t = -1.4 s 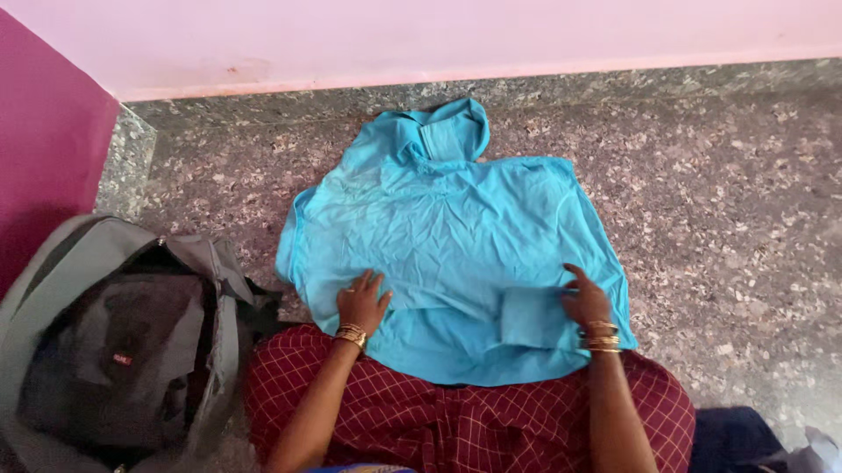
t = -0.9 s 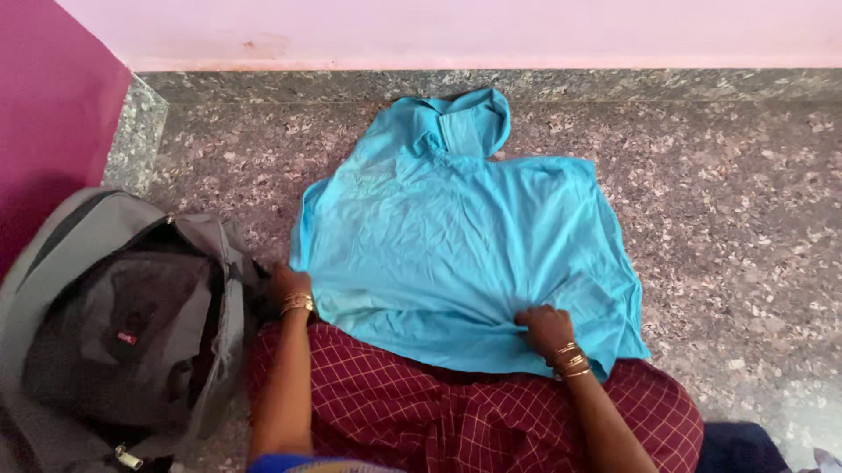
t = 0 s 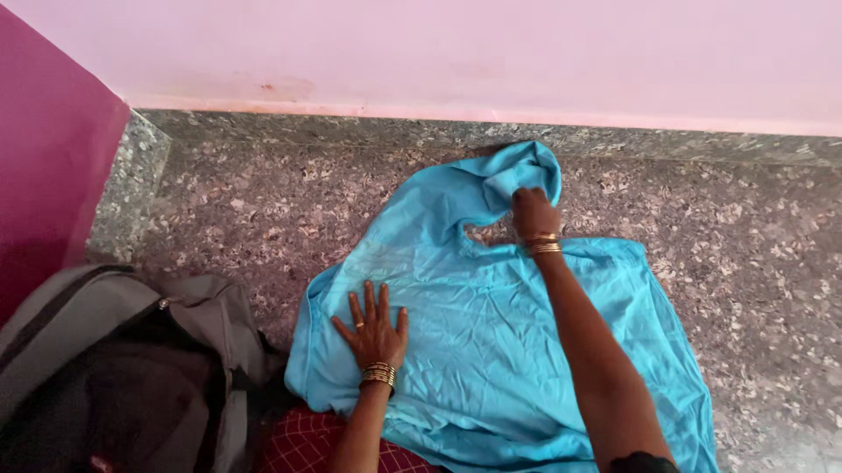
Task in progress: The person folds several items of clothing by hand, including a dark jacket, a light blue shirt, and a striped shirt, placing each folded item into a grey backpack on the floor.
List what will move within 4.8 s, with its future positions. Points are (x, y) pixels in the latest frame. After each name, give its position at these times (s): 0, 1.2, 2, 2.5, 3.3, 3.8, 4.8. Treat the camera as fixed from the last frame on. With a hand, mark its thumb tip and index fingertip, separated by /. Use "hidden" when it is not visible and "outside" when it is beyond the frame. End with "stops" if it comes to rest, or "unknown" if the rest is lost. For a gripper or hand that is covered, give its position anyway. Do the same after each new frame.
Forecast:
left hand: (403, 310)/(382, 285) (353, 273)/(354, 273) (334, 295)/(332, 285) (333, 250)/(341, 238) (426, 287)/(420, 259) (410, 289)/(405, 257) (389, 275)/(368, 251)
right hand: (516, 201)/(519, 195) (711, 317)/(712, 297) (652, 252)/(658, 248) (710, 226)/(723, 218) (702, 307)/(711, 299) (740, 399)/(730, 390) (609, 297)/(625, 269)

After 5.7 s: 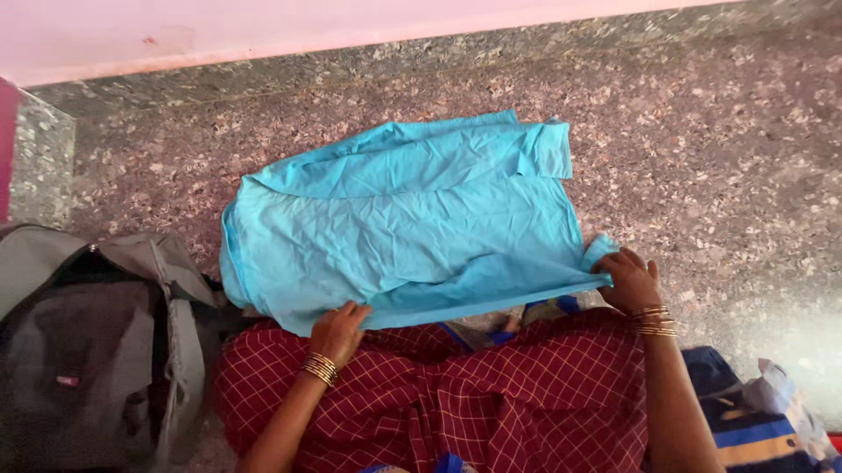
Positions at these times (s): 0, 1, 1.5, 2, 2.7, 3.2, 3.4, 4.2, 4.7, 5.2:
light blue shirt: (408, 230) (433, 244) (431, 247) (417, 226) (422, 222) (439, 239) (449, 236) (442, 244) (433, 227) (436, 215)
left hand: (365, 329)/(369, 308) (284, 295)/(291, 286) (307, 315)/(313, 304) (375, 263)/(363, 235) (293, 292)/(282, 290) (371, 301)/(368, 309) (398, 294)/(395, 301) (374, 292)/(375, 289) (387, 273)/(375, 264) (414, 249)/(400, 220)
right hand: (601, 283)/(596, 271) (623, 251)/(611, 239) (662, 281)/(648, 267) (536, 248)/(544, 223) (561, 260)/(610, 245) (583, 271)/(624, 271) (601, 263)/(616, 271) (603, 243)/(605, 237) (555, 234)/(583, 213) (516, 231)/(528, 202)

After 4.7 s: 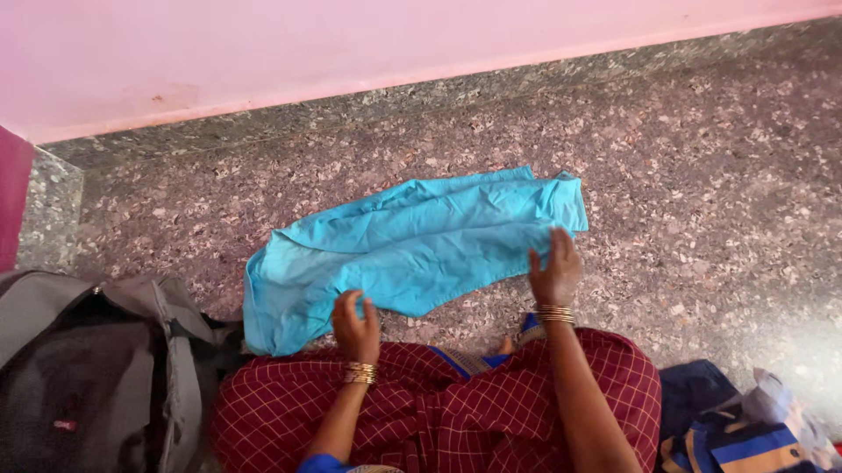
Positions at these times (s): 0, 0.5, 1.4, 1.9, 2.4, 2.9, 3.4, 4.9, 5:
light blue shirt: (410, 252) (414, 241) (418, 280) (421, 264) (417, 264) (416, 282) (439, 298) (376, 309) (368, 309)
left hand: (367, 298)/(356, 290) (394, 275)/(380, 247) (345, 299)/(341, 289) (379, 282)/(371, 257) (370, 228)/(365, 202) (348, 279)/(350, 270) (414, 308)/(409, 278) (375, 298)/(404, 284) (358, 306)/(388, 293)
right hand: (527, 254)/(551, 233) (491, 253)/(500, 226) (556, 278)/(564, 264) (501, 275)/(509, 245) (512, 229)/(516, 201) (540, 292)/(528, 278) (573, 255)/(578, 240) (491, 286)/(498, 256) (486, 279)/(491, 261)

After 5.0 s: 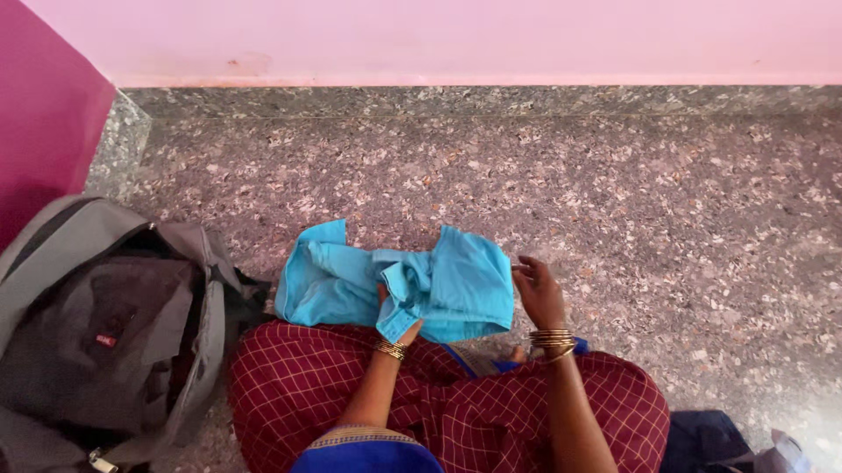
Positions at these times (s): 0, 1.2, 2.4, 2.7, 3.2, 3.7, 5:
light blue shirt: (395, 282) (392, 284) (360, 275) (374, 277) (443, 289) (428, 295) (414, 270)
left hand: (386, 278)/(416, 270) (446, 295)/(437, 274) (301, 272)/(301, 264) (376, 273)/(359, 248) (384, 278)/(399, 270) (398, 269)/(367, 250) (414, 261)/(405, 235)
right hand: (517, 272)/(524, 256) (443, 304)/(447, 280) (392, 259)/(411, 237) (406, 274)/(419, 266) (395, 292)/(424, 257) (475, 278)/(486, 272) (417, 262)/(423, 234)

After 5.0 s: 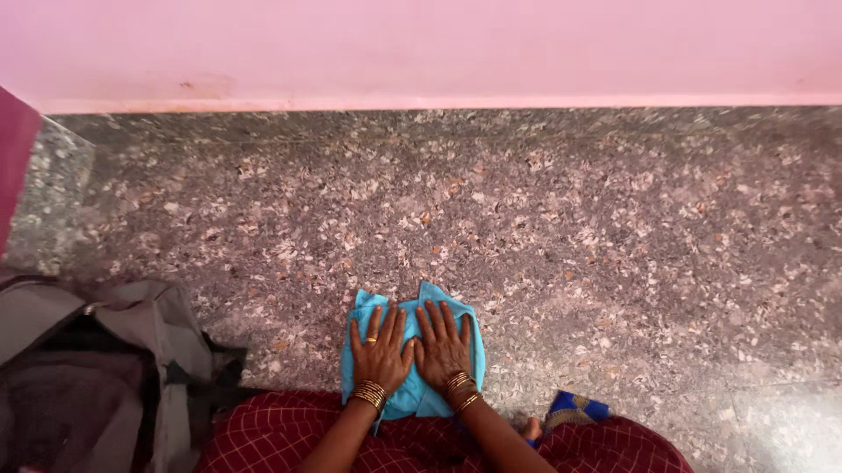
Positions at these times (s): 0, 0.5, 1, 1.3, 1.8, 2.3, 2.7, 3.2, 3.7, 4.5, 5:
light blue shirt: (413, 352) (411, 397) outside outside outside outside outside hidden hidden outside outside
left hand: (413, 341)/(401, 310) (374, 353)/(355, 337) outside outside outside outside outside outside outside outside outside
right hand: (416, 341)/(421, 308) (463, 346)/(487, 320) (312, 454)/(314, 415) outside/(95, 432) outside outside outside outside outside outside outside

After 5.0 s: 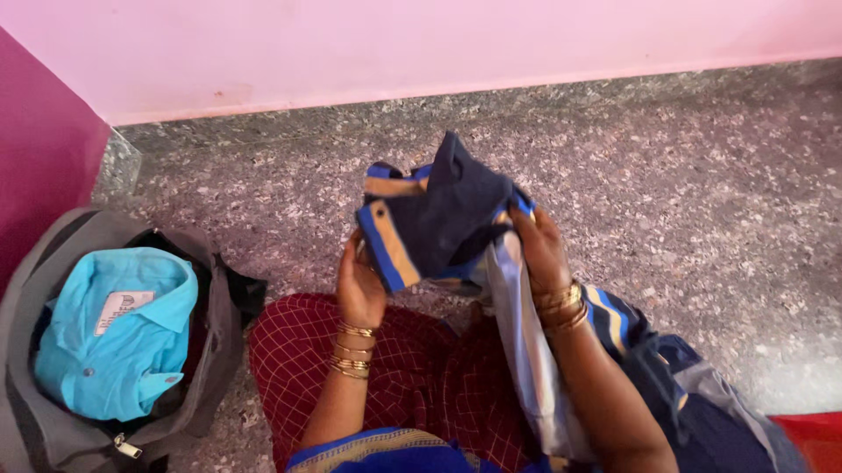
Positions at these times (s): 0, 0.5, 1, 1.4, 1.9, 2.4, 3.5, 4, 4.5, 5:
navy, blue and tan striped shirt: (474, 243) (460, 274) (460, 230) (422, 190) (401, 265) (418, 246) (403, 189) (369, 241) (368, 207) (477, 223)
left hand: (352, 249)/(367, 233) (414, 274)/(419, 267) (383, 206)/(387, 196) (291, 211)/(313, 187) (355, 296)/(371, 284) (377, 262)/(396, 249) (227, 204)/(251, 179) (374, 274)/(392, 276) (238, 196)/(258, 166) (359, 198)/(357, 182)
right hand: (512, 217)/(504, 207) (465, 259)/(457, 230) (580, 250)/(581, 240) (506, 173)/(506, 165) (438, 355)/(431, 349) (472, 221)/(463, 211) (556, 138)/(546, 128) (474, 244)/(480, 205) (531, 206)/(527, 197) (577, 147)/(575, 127)

